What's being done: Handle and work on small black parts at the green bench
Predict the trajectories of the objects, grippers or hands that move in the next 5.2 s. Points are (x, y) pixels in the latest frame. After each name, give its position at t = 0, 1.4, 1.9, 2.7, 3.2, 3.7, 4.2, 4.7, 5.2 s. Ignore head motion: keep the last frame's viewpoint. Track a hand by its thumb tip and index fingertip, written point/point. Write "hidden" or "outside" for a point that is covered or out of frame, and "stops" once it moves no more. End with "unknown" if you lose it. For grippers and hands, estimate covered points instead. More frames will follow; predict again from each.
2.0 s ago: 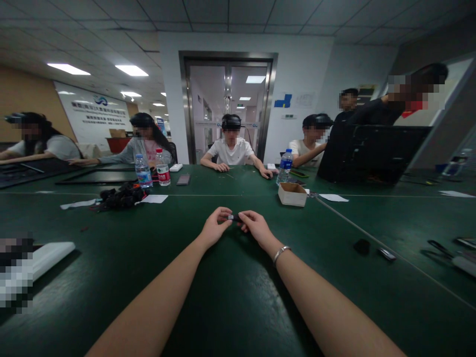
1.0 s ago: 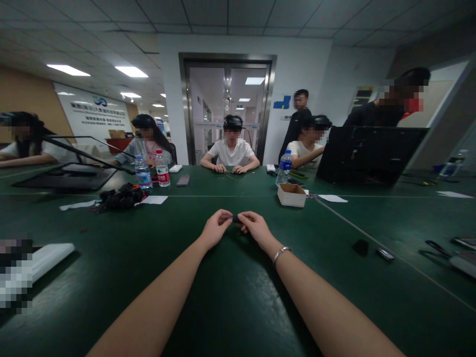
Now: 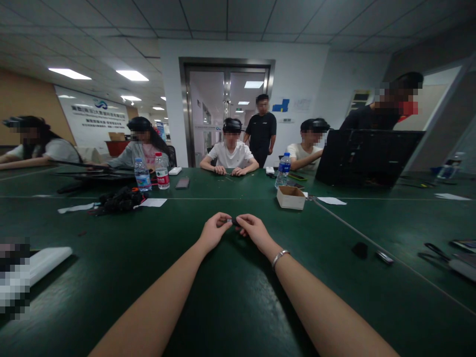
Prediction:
right hand: (236, 219)/(236, 220) (231, 229)/(230, 225) (231, 229)/(230, 225) (233, 229)/(231, 224) stops

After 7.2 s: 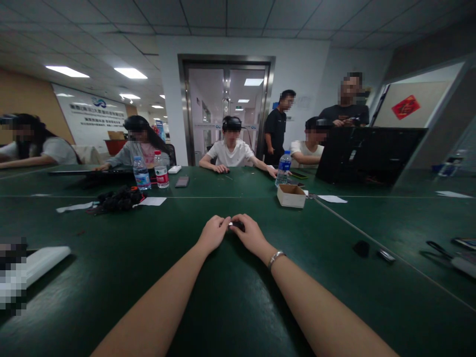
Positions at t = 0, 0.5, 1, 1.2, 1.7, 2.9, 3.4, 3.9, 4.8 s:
black USB flash drive with metal plug: (237, 224) (237, 223) (236, 224) (236, 224) (229, 217) hidden hidden hidden (76, 254)
black and silver USB flash drive: (386, 255) (386, 255) (386, 255) (386, 255) (386, 255) (302, 235) (238, 224) (250, 224) (253, 228)
small flat black piece: (361, 248) (361, 248) (361, 248) (361, 248) (361, 248) (296, 232) (233, 225) (243, 229) hidden
left hand: (230, 217)/(228, 230) (230, 218)/(230, 221) (229, 219)/(230, 223) (229, 217)/(229, 223) (223, 210)/(231, 214) unknown
right hand: (232, 227)/(230, 223) (234, 227)/(232, 222) (234, 228)/(231, 222) (235, 228)/(232, 222) (226, 221)/(235, 206) (294, 235)/(293, 230) (232, 230)/(232, 220) (241, 238)/(241, 213) (258, 220)/(255, 211)

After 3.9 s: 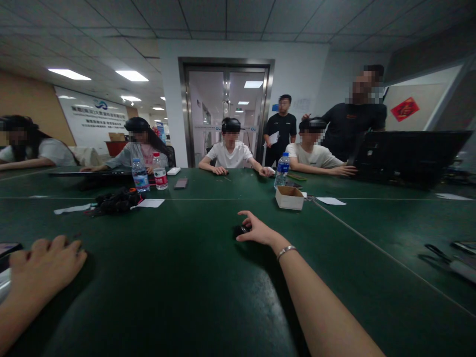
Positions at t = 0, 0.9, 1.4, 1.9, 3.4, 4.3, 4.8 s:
black and silver USB flash drive: (245, 227) (248, 231) (224, 220) (224, 220) (231, 217) stops
left hand: (86, 254)/(89, 257) (249, 237)/(254, 233) (219, 208)/(224, 212) (222, 209)/(225, 211) (226, 212)/(226, 212) stops
right hand: (238, 241)/(238, 216) (255, 223)/(252, 214) (220, 224)/(222, 219) (224, 226)/(226, 220) (233, 221)/(236, 213) (235, 219)/(237, 212) (236, 216)/(237, 212)

